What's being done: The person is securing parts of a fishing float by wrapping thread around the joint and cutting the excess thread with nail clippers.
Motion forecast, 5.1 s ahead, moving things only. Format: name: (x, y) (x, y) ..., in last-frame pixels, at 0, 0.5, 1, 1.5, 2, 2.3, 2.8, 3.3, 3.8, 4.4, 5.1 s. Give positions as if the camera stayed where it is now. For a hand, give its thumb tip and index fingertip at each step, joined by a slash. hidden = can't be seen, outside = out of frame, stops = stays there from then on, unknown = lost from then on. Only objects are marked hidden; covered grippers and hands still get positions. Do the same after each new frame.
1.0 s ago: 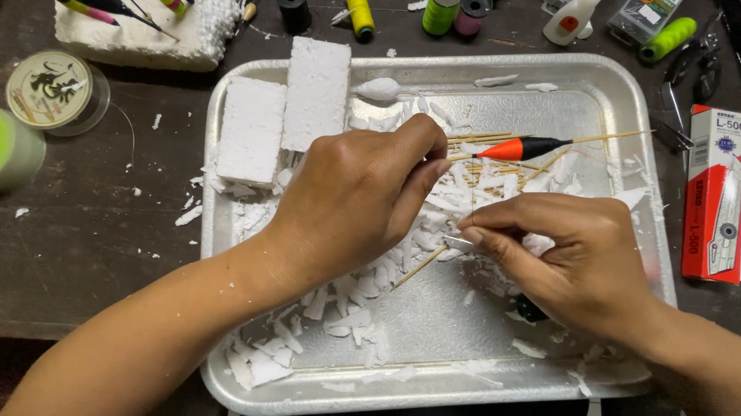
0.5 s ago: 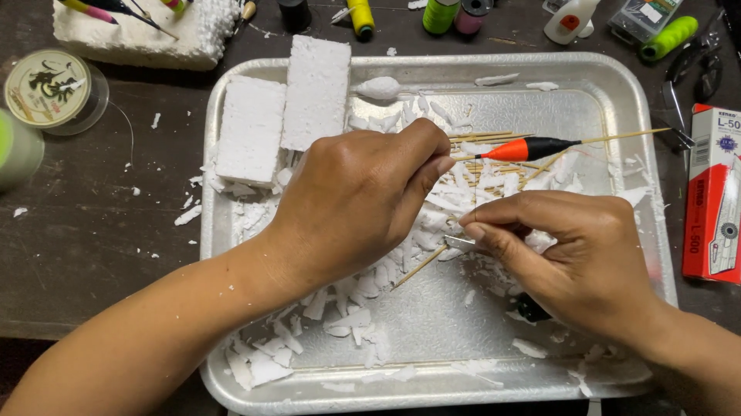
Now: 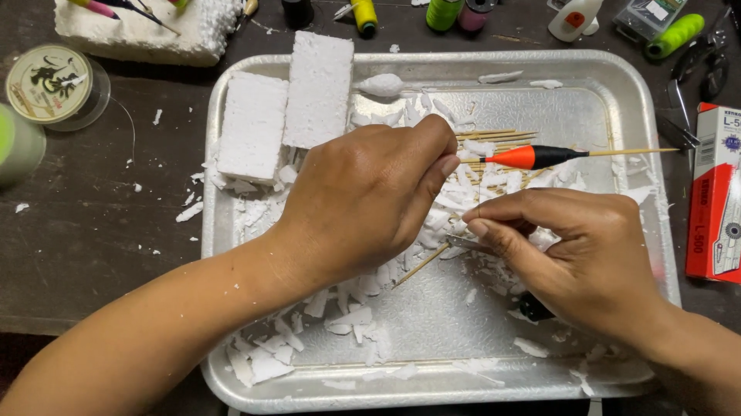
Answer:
left hand: (451, 159)/(433, 161) (451, 162)/(436, 159) (450, 158)/(432, 162) (447, 154)/(428, 164) (450, 156)/(453, 149) (458, 168)/(451, 162) (453, 156)/(443, 161) (451, 153)/(436, 158) (451, 161)/(441, 162) (451, 158)/(440, 161) (448, 157)/(447, 158)

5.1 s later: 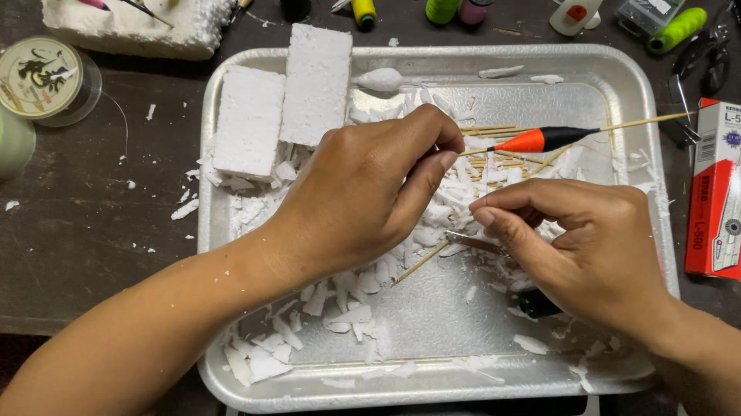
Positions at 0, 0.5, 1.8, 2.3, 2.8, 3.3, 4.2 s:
orange and black fishing float: (542, 140) (536, 147) (538, 144) (527, 126) (527, 128) (534, 131) (535, 137)
left hand: (450, 154)/(450, 155) (446, 155)/(450, 151) (448, 155)/(444, 157) (445, 143)/(437, 146) (443, 144)/(437, 151) (449, 159)/(440, 156) (448, 152)/(442, 165)

